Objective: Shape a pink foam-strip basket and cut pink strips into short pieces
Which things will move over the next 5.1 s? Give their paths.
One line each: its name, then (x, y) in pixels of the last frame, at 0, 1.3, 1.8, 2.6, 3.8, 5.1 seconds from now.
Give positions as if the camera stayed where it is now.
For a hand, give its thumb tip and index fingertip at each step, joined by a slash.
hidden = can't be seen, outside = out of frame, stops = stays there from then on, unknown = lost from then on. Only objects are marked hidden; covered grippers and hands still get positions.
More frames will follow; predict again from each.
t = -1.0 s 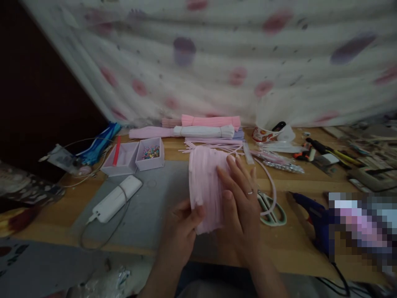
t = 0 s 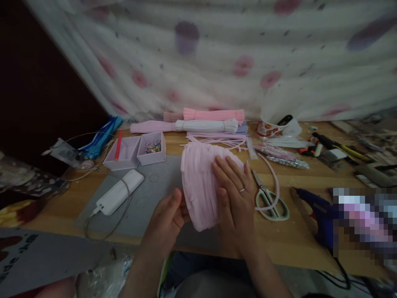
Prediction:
pink dome-shaped strip basket: (208, 180) (189, 188) (188, 182) (201, 180) (217, 188) (218, 173)
left hand: (185, 190)/(198, 192) (161, 173)/(182, 178) (162, 177)/(187, 174) (165, 181)/(175, 168) (175, 191)/(179, 183) (203, 175)/(185, 165)
right hand: (222, 188)/(211, 164) (206, 214)/(216, 158) (203, 192)/(226, 149) (236, 182)/(226, 172) (252, 175)/(244, 165) (254, 187)/(248, 172)

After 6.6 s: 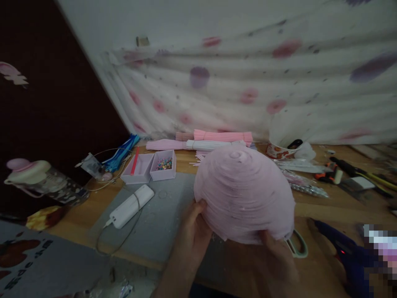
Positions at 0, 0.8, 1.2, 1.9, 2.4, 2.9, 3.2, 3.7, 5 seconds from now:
pink dome-shaped strip basket: (243, 194) (222, 196) (220, 199) (224, 194) (224, 197) (228, 201) (227, 203) (226, 203) (216, 198)
left hand: (205, 197)/(205, 194) (215, 216)/(211, 208) (203, 205)/(198, 199) (206, 201)/(202, 189) (202, 200)/(202, 198) (204, 210)/(204, 208) (202, 212)/(202, 211) (201, 212)/(199, 212) unknown

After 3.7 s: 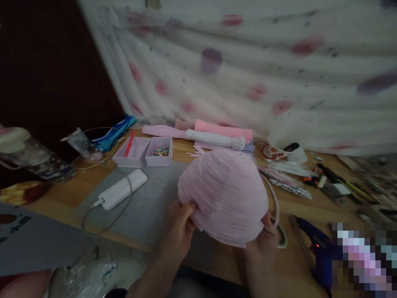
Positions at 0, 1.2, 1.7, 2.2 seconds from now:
pink dome-shaped strip basket: (224, 195) (213, 189) (207, 191) (203, 201)
right hand: (256, 209)/(255, 205) (259, 202)/(235, 192) (248, 206)/(236, 219) (315, 237)/(319, 211)

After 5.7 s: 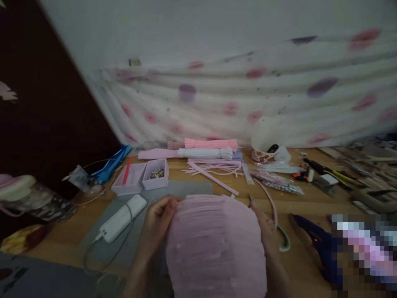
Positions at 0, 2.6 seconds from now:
pink dome-shaped strip basket: (215, 247) (228, 260)
left hand: (181, 198)/(178, 213) (214, 240)/(194, 252)

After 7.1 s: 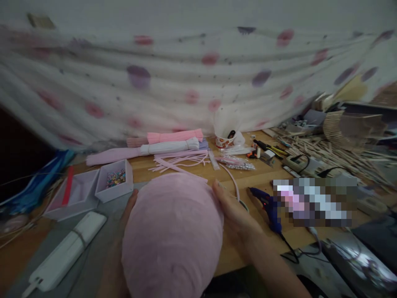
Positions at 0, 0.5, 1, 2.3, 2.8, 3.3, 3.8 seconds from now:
pink dome-shaped strip basket: (172, 236) (182, 211) (178, 207) (169, 193) (174, 185) (163, 182) (171, 192)
right hand: (211, 179)/(196, 193) (213, 179)/(201, 181) (205, 190)/(201, 191) (205, 198)/(204, 191) (208, 193)/(211, 185) (192, 197)/(200, 174) unknown

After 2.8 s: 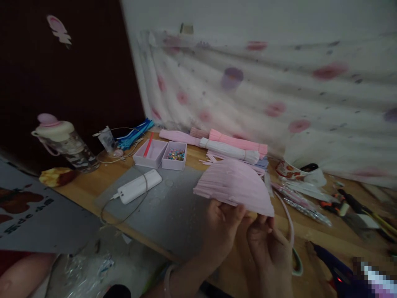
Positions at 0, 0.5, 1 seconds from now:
pink dome-shaped strip basket: (234, 187) (229, 179) (233, 192)
left hand: (246, 203)/(237, 198) (221, 174)/(213, 178) (207, 174)/(200, 156)
right hand: (266, 215)/(271, 210) (245, 207)/(263, 191) unknown

